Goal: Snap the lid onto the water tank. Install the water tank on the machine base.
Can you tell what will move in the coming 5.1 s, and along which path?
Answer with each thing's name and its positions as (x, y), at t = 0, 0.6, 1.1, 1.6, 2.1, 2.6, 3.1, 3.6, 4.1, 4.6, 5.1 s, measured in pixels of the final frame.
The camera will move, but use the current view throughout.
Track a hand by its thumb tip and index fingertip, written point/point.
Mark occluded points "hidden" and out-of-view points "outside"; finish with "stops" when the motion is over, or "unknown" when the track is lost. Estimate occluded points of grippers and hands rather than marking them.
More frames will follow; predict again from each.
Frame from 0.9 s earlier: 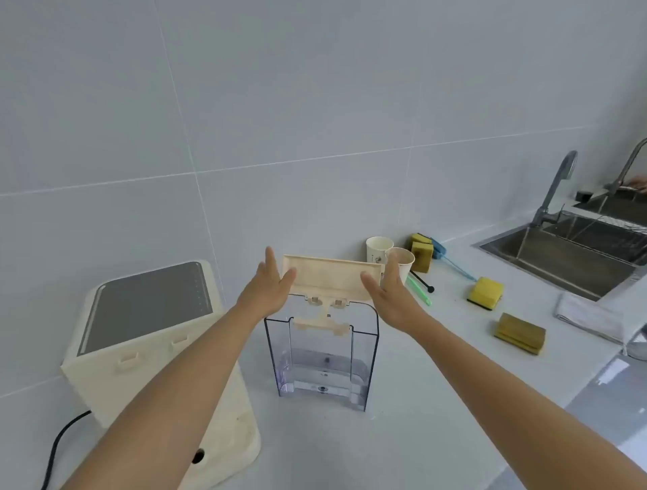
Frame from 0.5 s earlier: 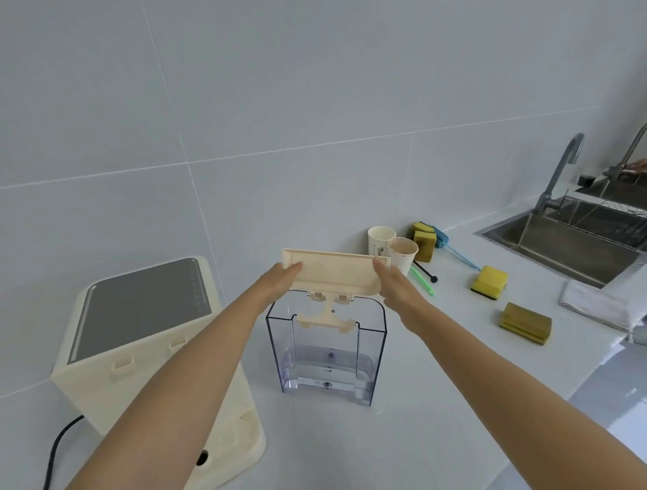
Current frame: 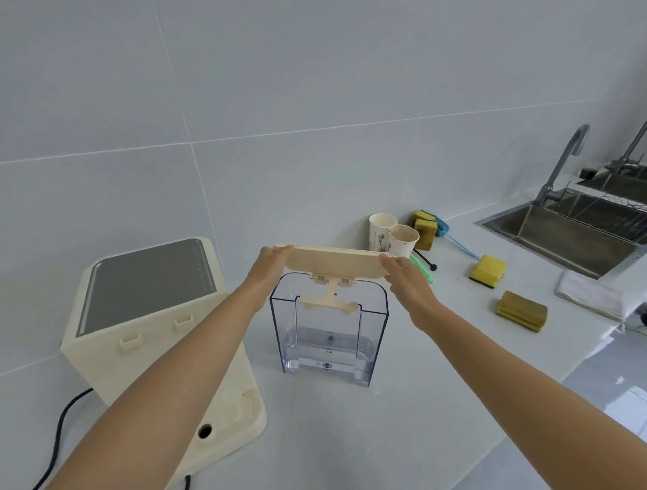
cream plastic tank lid: (335, 263) (334, 291) (329, 290) (331, 292) (329, 310) (315, 314) (321, 321) (309, 320) (301, 317) (308, 312) (306, 309)
clear plastic water tank: (329, 333) (329, 333) (333, 342) (340, 343) (336, 368) (319, 376) (321, 382) (311, 382) (311, 367) (311, 364) (310, 361)
left hand: (290, 246)/(282, 253) (296, 292)/(290, 293) (304, 303)/(289, 277) (326, 313)/(293, 285) (326, 292)/(293, 269) (328, 296)/(306, 279) (345, 339)/(326, 300) (327, 369)/(314, 330) (280, 347)/(277, 306) (276, 352)/(235, 309) (290, 373)/(258, 329)
right hand: (383, 255)/(376, 261) (360, 312)/(365, 306) (364, 282)/(373, 266) (351, 282)/(353, 287) (340, 320)/(370, 328) (333, 303)/(354, 318) (291, 279)/(298, 297) (292, 278)/(288, 285) (327, 285)/(323, 287) (335, 307)/(354, 263) (338, 370)/(339, 325)

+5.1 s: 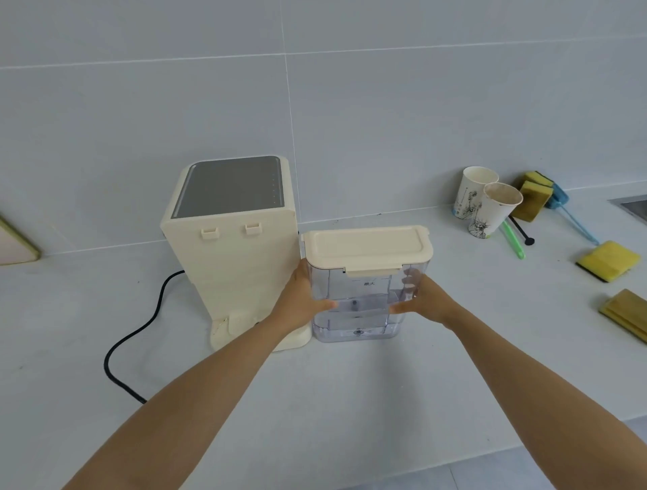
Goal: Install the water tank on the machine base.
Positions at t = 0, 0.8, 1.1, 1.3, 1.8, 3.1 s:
cream plastic tank lid: (367, 248) (268, 200) (239, 194) (231, 191) (230, 199) (241, 233)
clear plastic water tank: (361, 298) (276, 265) (246, 265) (238, 263) (236, 268) (247, 292)
left hand: (338, 300)/(317, 254) (239, 278)/(217, 236) (202, 272)/(187, 243) (203, 269)/(182, 223) (202, 276)/(182, 226) (216, 299)/(194, 280)
right hand: (386, 313)/(398, 272) (313, 281)/(325, 234) (277, 276)/(291, 237) (269, 276)/(274, 249) (264, 281)/(279, 243) (270, 305)/(288, 266)

